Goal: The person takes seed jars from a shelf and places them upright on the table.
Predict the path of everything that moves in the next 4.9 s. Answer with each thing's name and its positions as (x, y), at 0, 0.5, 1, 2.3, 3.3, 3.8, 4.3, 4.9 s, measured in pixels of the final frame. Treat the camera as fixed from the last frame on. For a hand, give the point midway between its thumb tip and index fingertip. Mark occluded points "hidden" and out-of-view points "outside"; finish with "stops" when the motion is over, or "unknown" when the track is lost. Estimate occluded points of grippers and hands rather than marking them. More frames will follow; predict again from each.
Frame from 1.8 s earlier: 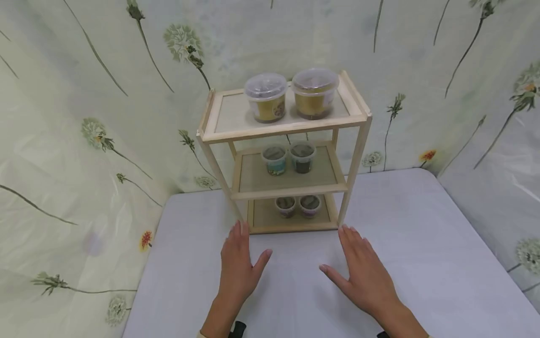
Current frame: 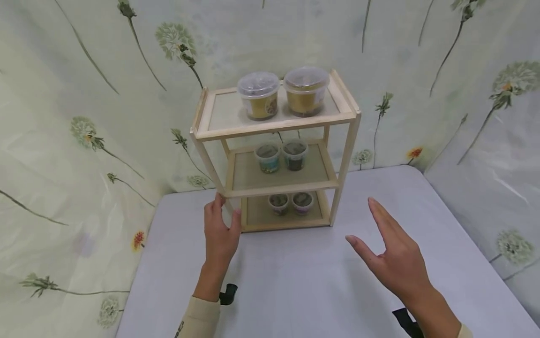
left hand: (240, 200) (240, 199) (239, 195) (237, 185) stops
right hand: (367, 219) (375, 208) (369, 190) (356, 116) (325, 92) (318, 94) (314, 92) (314, 88)

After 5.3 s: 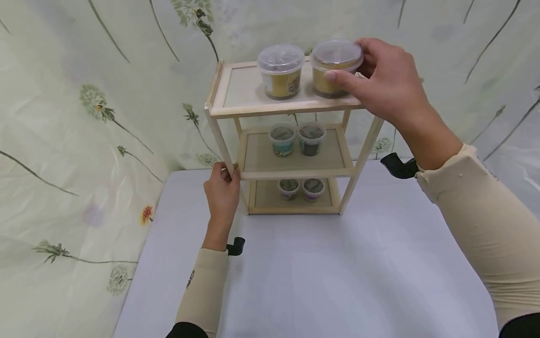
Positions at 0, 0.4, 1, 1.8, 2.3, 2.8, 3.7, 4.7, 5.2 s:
clear lidded seed jar with yellow label: (335, 67) (337, 66) (343, 64) (348, 68) (351, 71) (360, 74) (371, 84) (381, 99) (387, 107)
right hand: (344, 66) (348, 65) (355, 63) (360, 68) (363, 73) (371, 79) (383, 87) (393, 105) (398, 113)

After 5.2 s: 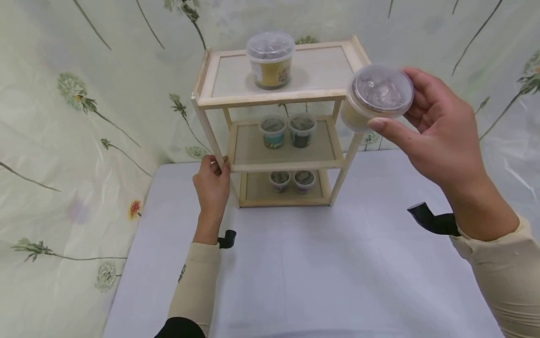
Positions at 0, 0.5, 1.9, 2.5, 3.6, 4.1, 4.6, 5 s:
clear lidded seed jar with yellow label: (376, 98) (380, 110) (382, 176) (374, 201) (362, 229) (361, 233) stops
right hand: (387, 104) (391, 116) (393, 176) (386, 201) (374, 226) (373, 230) stops

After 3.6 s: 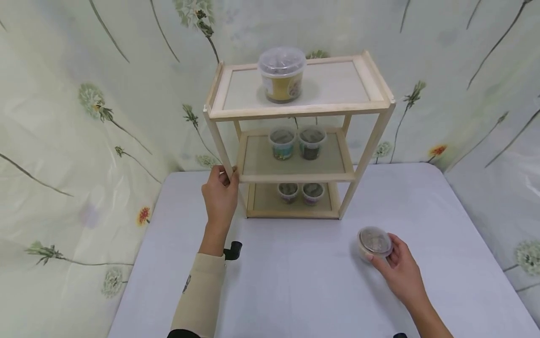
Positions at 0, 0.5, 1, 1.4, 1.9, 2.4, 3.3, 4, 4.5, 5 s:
right hand: (385, 241) (384, 245) (385, 248) (385, 249) (385, 249) (385, 249) (388, 234) (381, 214) (381, 191) (380, 154)

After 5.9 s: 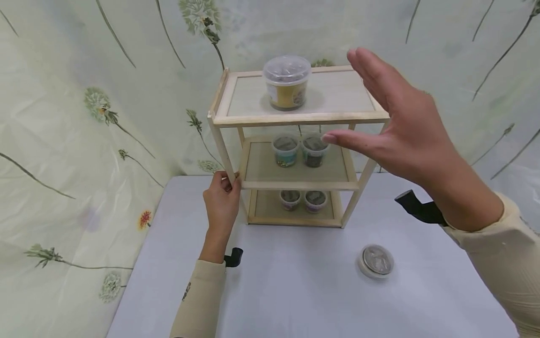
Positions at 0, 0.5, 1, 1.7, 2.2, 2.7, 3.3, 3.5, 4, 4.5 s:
clear lidded seed jar with yellow and white label: (287, 82) (287, 82) (287, 82) (287, 82) (287, 83) (290, 82) (294, 80) (294, 80) (296, 78) (302, 82)
right hand: (349, 104) (323, 80) (304, 71) (298, 72) (297, 76) (300, 74) (305, 71) (305, 70) (308, 70) (313, 74)

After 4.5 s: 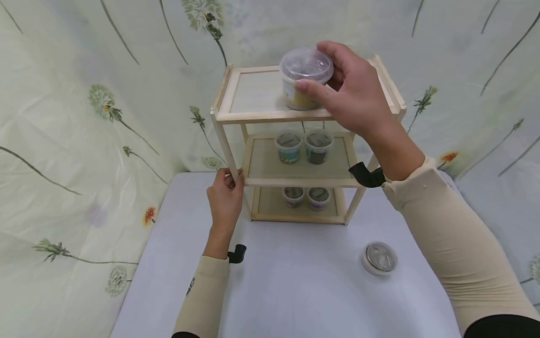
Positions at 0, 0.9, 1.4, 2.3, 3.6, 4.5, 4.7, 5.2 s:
clear lidded seed jar with yellow and white label: (305, 78) (315, 84) (324, 87) (325, 128) (337, 192) (340, 216) (339, 222) (342, 233)
right hand: (317, 70) (326, 79) (333, 84) (336, 128) (345, 189) (347, 213) (347, 219) (350, 228)

